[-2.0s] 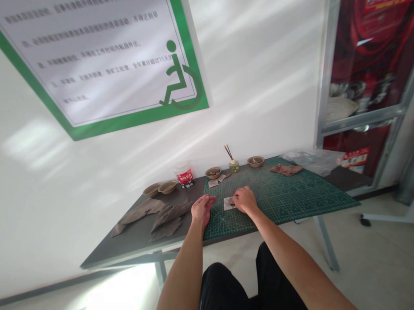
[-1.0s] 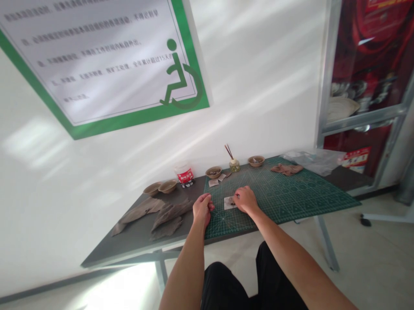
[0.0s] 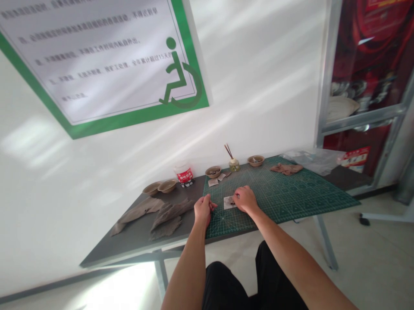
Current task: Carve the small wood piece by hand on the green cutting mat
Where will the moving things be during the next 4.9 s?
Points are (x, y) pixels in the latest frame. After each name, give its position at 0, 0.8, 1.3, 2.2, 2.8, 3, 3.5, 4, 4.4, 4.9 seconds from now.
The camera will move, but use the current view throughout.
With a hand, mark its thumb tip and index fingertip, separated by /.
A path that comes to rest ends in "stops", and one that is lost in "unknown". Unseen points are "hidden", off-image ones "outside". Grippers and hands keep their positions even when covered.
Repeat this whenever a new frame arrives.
small square of sandpaper: (228, 202) (228, 202) (229, 201) (231, 202) (231, 202) (231, 202) (229, 198) (219, 193) (225, 202) (224, 201)
left hand: (211, 195)/(212, 198) (216, 199)/(214, 193) (229, 202)/(221, 194) (224, 198)/(225, 194) (227, 205)/(222, 192) (233, 210)/(223, 192) (229, 204)/(229, 203) (211, 195)/(214, 201) (221, 199)/(221, 205) (218, 197)/(219, 204)
right hand: (235, 195)/(235, 198) (231, 202)/(234, 201) (235, 193)/(239, 195) (238, 192)/(242, 194) (238, 190)/(241, 193) stops

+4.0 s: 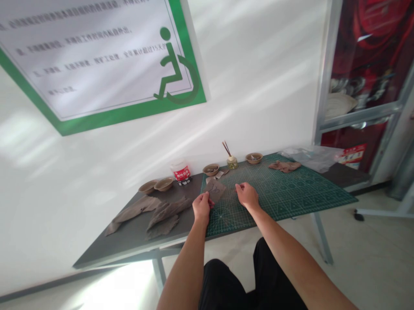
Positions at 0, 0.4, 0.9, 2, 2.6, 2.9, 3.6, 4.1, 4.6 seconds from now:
small square of sandpaper: (217, 191) (223, 200) (222, 199) (209, 187) (230, 198) (230, 200) stops
left hand: (209, 193)/(211, 199) (219, 197)/(219, 203) (216, 195)/(217, 202) (205, 193)/(206, 194) (232, 206)/(229, 206) (222, 199)/(223, 193) (225, 203)/(228, 194) (224, 202)/(227, 194) (228, 200)/(229, 196)
right hand: (238, 185)/(240, 189) (238, 185)/(240, 189) (238, 185)/(240, 189) (238, 186)/(240, 189) (239, 185)/(241, 189) (236, 187)/(238, 190) (231, 197)/(232, 198) (231, 199)/(231, 199) (232, 196)/(233, 197)

